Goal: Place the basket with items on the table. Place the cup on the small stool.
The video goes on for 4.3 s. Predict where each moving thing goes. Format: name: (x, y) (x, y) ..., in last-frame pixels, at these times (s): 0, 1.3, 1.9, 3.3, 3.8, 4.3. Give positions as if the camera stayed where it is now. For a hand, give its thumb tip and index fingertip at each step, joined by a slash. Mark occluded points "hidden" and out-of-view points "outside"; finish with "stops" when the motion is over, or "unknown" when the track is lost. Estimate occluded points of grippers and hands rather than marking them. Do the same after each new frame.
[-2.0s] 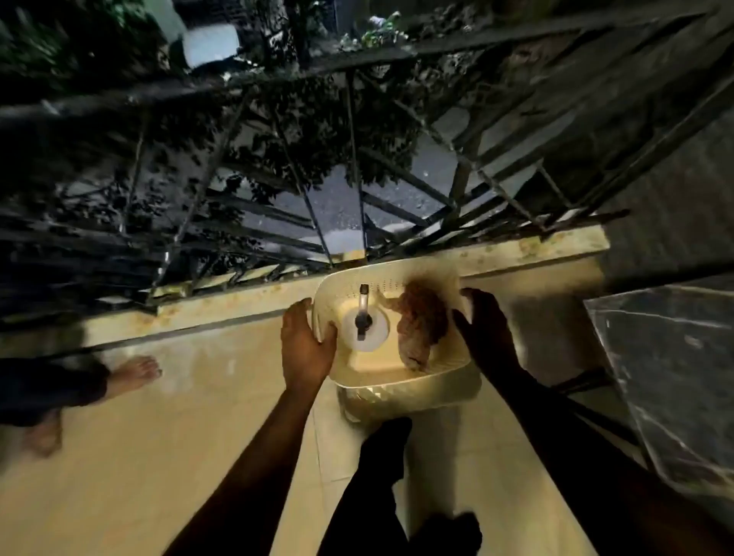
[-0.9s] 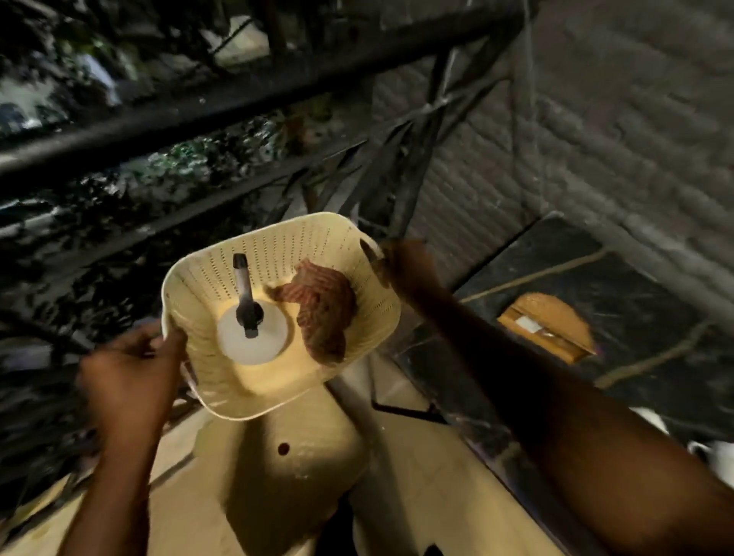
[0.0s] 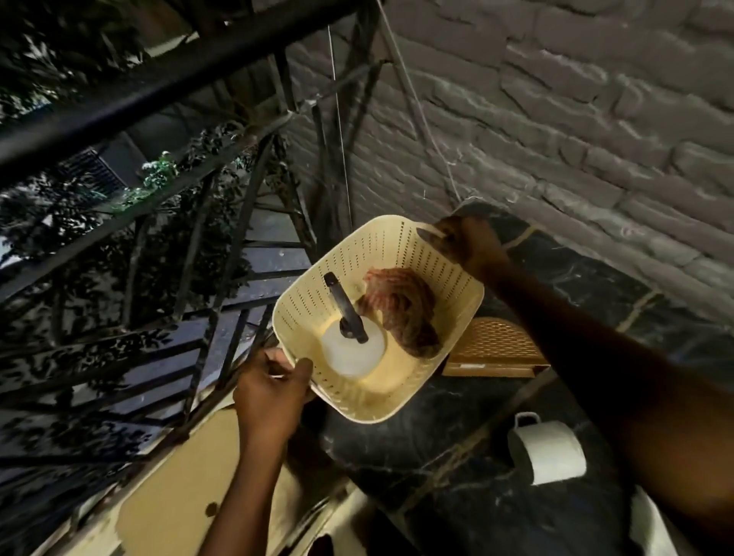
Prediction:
cream perforated plastic basket: (378, 319) (407, 337) stops
white spray bottle with black nozzle: (351, 339) (394, 363) stops
reddish checked cloth: (401, 307) (443, 322) stops
white cup: (548, 452) (582, 473) (513, 435) (116, 507) outside outside
white cup: hidden (716, 502) (656, 468) (247, 426) (237, 506) (264, 505)
left hand: (310, 358)/(295, 366) (636, 514)/(641, 473) (650, 500)/(639, 432) (130, 549)/(38, 516) outside/(150, 555) outside
right hand: (426, 234)/(434, 245) (693, 534)/(701, 511) (692, 495)/(722, 472) (145, 530)/(205, 418) (196, 548)/(215, 503) (251, 542)/(239, 495)

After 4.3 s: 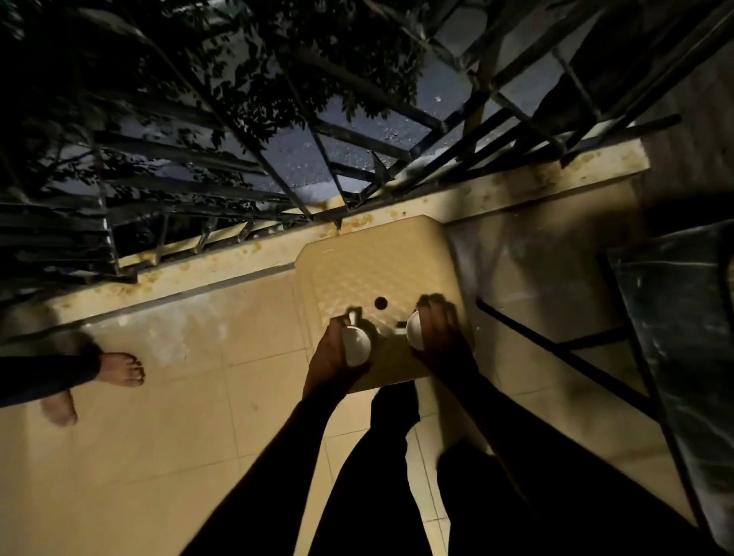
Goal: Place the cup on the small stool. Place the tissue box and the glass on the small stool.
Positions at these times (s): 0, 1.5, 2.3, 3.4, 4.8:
left hand: (379, 363)/(355, 327) outside outside outside outside
right hand: (413, 358)/(421, 311) outside outside outside outside

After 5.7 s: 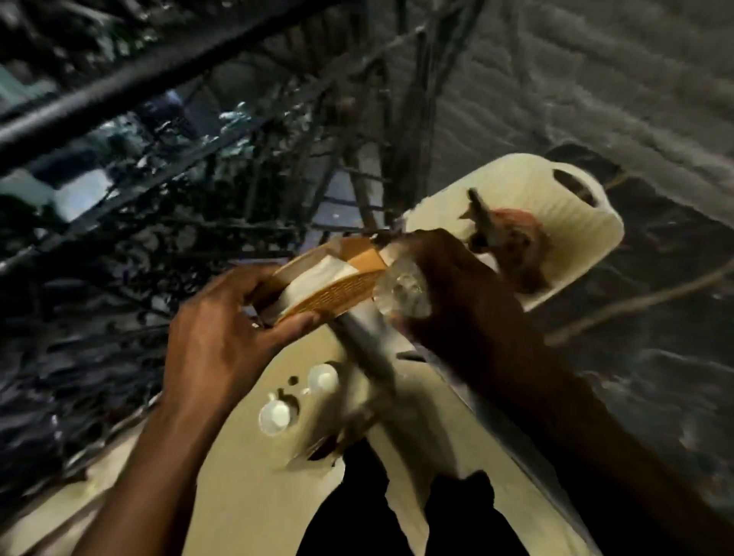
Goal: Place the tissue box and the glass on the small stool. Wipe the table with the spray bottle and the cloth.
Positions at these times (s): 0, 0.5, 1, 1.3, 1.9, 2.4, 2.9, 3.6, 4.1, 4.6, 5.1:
white spray bottle with black nozzle: (479, 229) (479, 229) (479, 229) (479, 229) (479, 229) (479, 229) (479, 257) (490, 237) (526, 169) outside outside
reddish checked cloth: (518, 246) (518, 246) (518, 246) (518, 246) (518, 246) (518, 246) (493, 227) (507, 229) (593, 186) outside outside
brown woven tissue holder: (323, 283) (233, 355) (255, 369) (255, 365) hidden hidden hidden hidden hidden hidden hidden
white tissue: (312, 283) (225, 357) (250, 372) (251, 368) hidden hidden hidden hidden hidden hidden hidden
clear drinking glass: (403, 290) (270, 333) (289, 347) (286, 348) hidden hidden hidden hidden hidden hidden hidden
left hand: (318, 318)/(293, 278) (229, 372)/(216, 364) (248, 382)/(239, 365) (254, 378)/(243, 356) (276, 292)/(253, 247) (487, 265)/(457, 189) (496, 260)/(463, 192) (512, 222)/(504, 174) (552, 140)/(497, 119) outside outside
right hand: (386, 310)/(400, 245) (276, 341)/(269, 317) (299, 354)/(291, 338) (282, 351)/(290, 346) (253, 285)/(269, 251) (517, 253)/(542, 233) (506, 217)/(508, 214) (488, 227)/(495, 208) (634, 184)/(681, 134) outside outside

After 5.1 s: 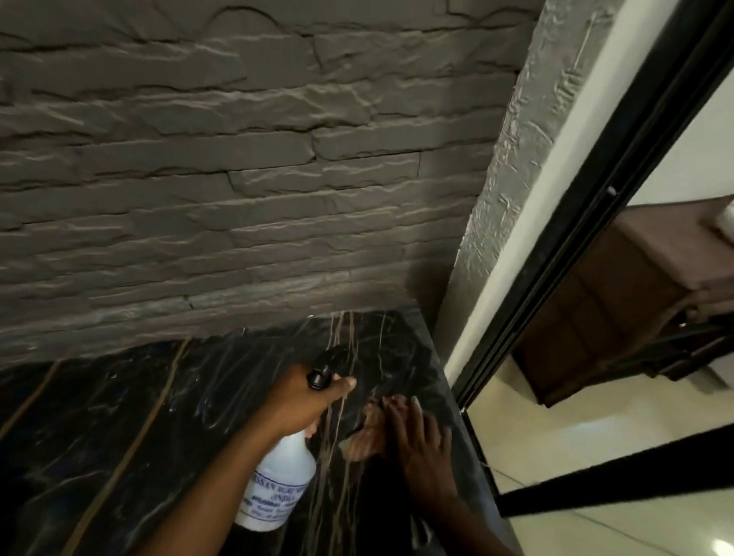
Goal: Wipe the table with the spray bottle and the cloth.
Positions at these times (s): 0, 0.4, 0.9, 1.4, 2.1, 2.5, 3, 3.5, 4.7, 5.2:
white spray bottle with black nozzle: (281, 468) (298, 398) (305, 366) (284, 359) (314, 386) (315, 455) (323, 532) outside outside (190, 457)
reddish checked cloth: (373, 433) (366, 427) (353, 401) (379, 393) (379, 362) (417, 389) (388, 475) outside (426, 481) (358, 512)
left hand: (350, 378)/(338, 399) (356, 339)/(350, 343) (369, 318)/(363, 323) (357, 314)/(347, 327) (382, 326)/(376, 334) (392, 393)/(383, 399) (402, 446)/(397, 451) outside (389, 541)/(368, 539) (300, 438)/(294, 427)
right hand: (374, 473)/(391, 410) (379, 434)/(377, 394) (366, 396)/(358, 372) (384, 379)/(375, 358) (366, 367)/(367, 342) (408, 405)/(417, 374) (389, 504)/(385, 469) outside (428, 533)/(432, 491) (365, 554)/(360, 509)

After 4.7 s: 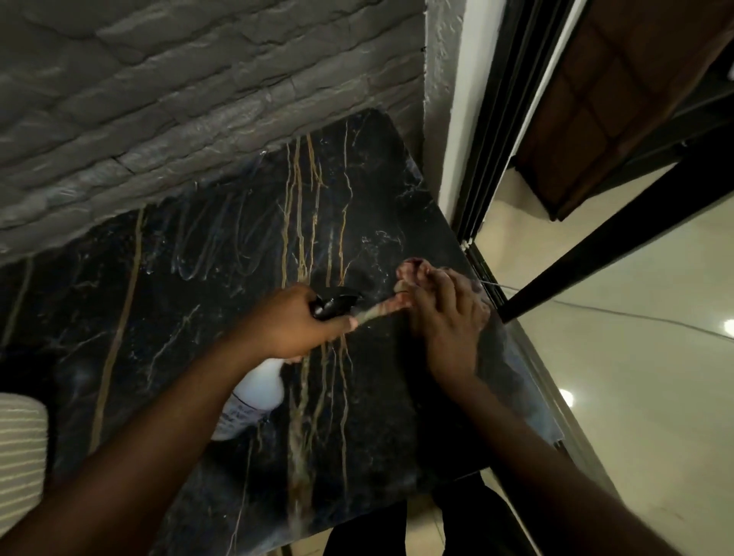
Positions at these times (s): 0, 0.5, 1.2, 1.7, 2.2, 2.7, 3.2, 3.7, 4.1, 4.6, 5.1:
white spray bottle with black nozzle: (255, 390) (147, 292) (180, 263) (170, 258) (169, 243) (156, 240) (144, 263) (132, 288) (139, 296) (135, 336) (150, 367)
reddish checked cloth: (415, 287) (333, 318) (307, 273) (311, 248) (308, 178) (292, 149) (258, 151) (237, 167) (255, 187) (264, 195) (249, 235)
left hand: (357, 321)/(341, 326) (256, 257)/(252, 251) (284, 236)/(263, 235) (256, 206)/(244, 212) (243, 183)/(233, 191) (222, 172)/(209, 185) (197, 187)/(185, 204) (183, 205)/(173, 229) (192, 211)/(184, 237) (210, 257)/(203, 269) (221, 277)/(215, 286)
right hand: (409, 318)/(411, 284) (350, 344)/(339, 311) (321, 295)/(311, 265) (323, 261)/(306, 237) (316, 193)/(310, 167) (297, 158)/(293, 135) (257, 165)/(249, 132) (245, 190)/(233, 148) (261, 201)/(257, 176) (272, 213)/(260, 180) (254, 260)/(249, 237)

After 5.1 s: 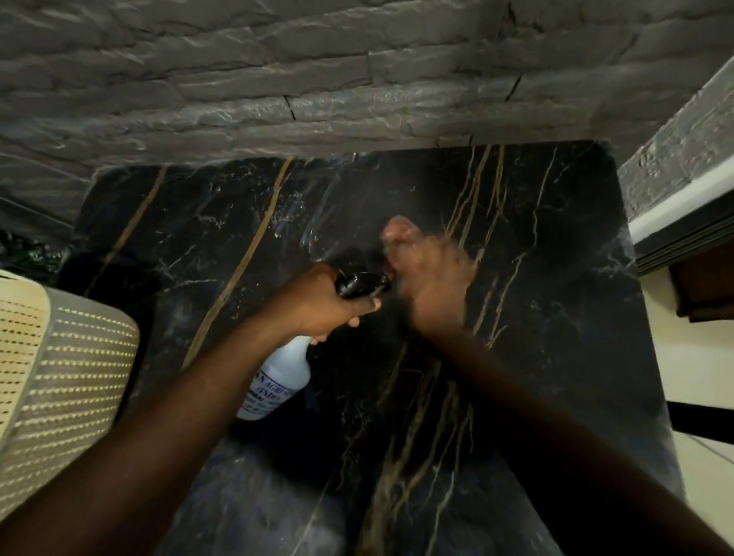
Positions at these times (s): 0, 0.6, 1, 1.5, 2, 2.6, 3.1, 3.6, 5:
white spray bottle with black nozzle: (279, 373) (255, 445) (214, 478) outside outside (118, 545) (72, 546) (60, 516) (96, 350)
reddish checked cloth: (404, 243) (367, 403) (351, 399) (291, 522) (325, 501) (454, 453) (216, 504) (210, 446) (262, 273)
left hand: (380, 298)/(369, 304) (373, 362)/(358, 366) (351, 401)/(346, 391) (242, 496)/(272, 448) (203, 484)/(218, 454) (234, 438)/(239, 423) (190, 412)/(179, 437) (161, 374)/(153, 409) (190, 235)/(184, 279)
right hand: (400, 274)/(401, 244) (400, 422)/(375, 385) (334, 426)/(327, 393) outside/(289, 517) (333, 519)/(336, 478) (449, 490)/(466, 452) (217, 553)/(213, 501) (227, 475)/(218, 438) (271, 287)/(267, 260)

